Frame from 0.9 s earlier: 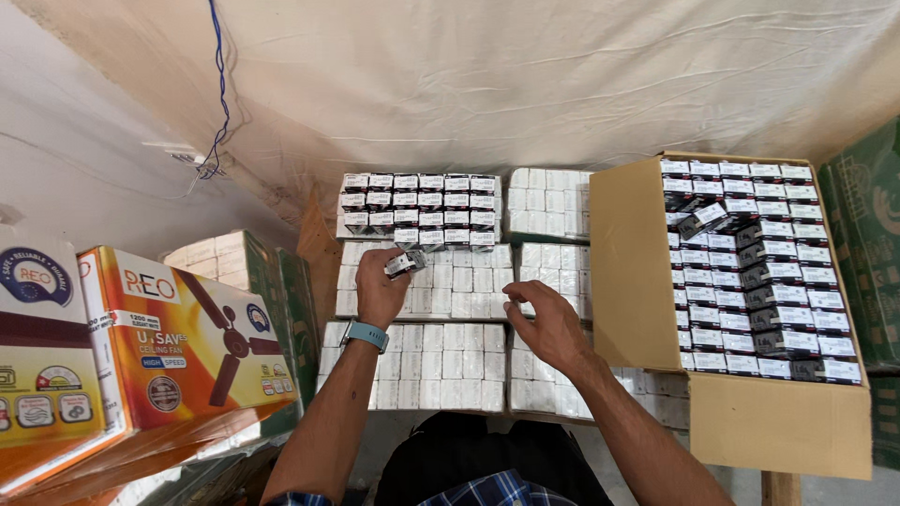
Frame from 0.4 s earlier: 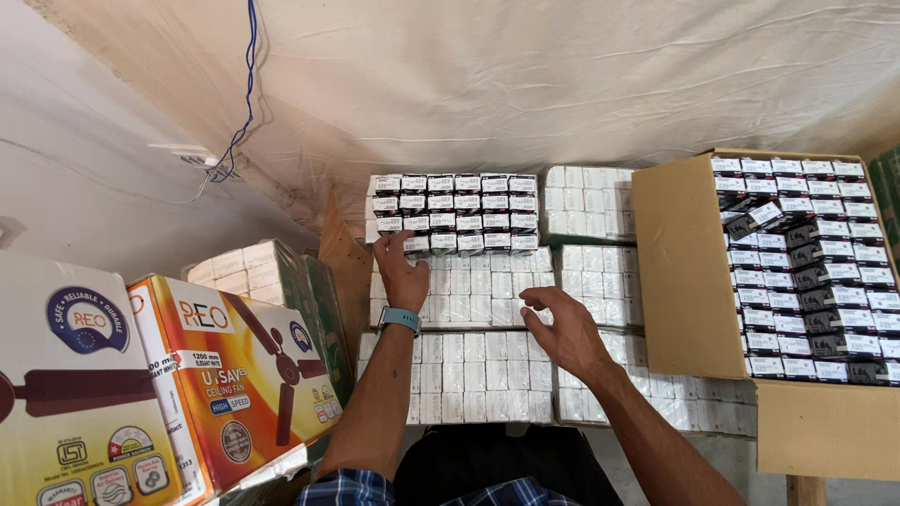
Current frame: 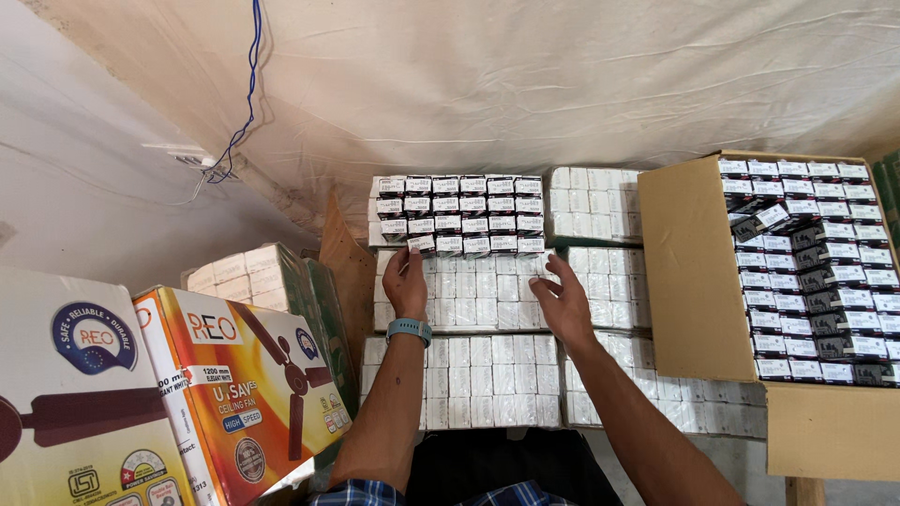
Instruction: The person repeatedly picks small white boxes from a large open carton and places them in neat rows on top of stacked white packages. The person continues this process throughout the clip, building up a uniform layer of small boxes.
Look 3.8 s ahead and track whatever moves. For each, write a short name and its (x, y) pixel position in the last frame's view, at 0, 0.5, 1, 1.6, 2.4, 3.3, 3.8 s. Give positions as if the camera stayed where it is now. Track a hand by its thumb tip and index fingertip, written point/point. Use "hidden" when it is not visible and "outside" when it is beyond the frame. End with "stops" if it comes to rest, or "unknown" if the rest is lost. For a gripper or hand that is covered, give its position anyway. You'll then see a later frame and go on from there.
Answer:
small white and black box: (766, 219) (766, 219) (766, 219) (766, 219) (780, 237) (548, 288) (400, 265)
left hand: (416, 251)/(410, 247) (416, 249)/(409, 246) (452, 276)/(442, 274) (762, 268)/(745, 253) (794, 233)/(770, 248) (549, 304)/(547, 278) (397, 281)/(394, 259)
right hand: (531, 283)/(545, 261) (530, 268)/(549, 246) (607, 283)/(615, 256) (804, 267)/(803, 243) (793, 267)/(802, 248) (680, 295)/(673, 287) (598, 309)/(591, 300)

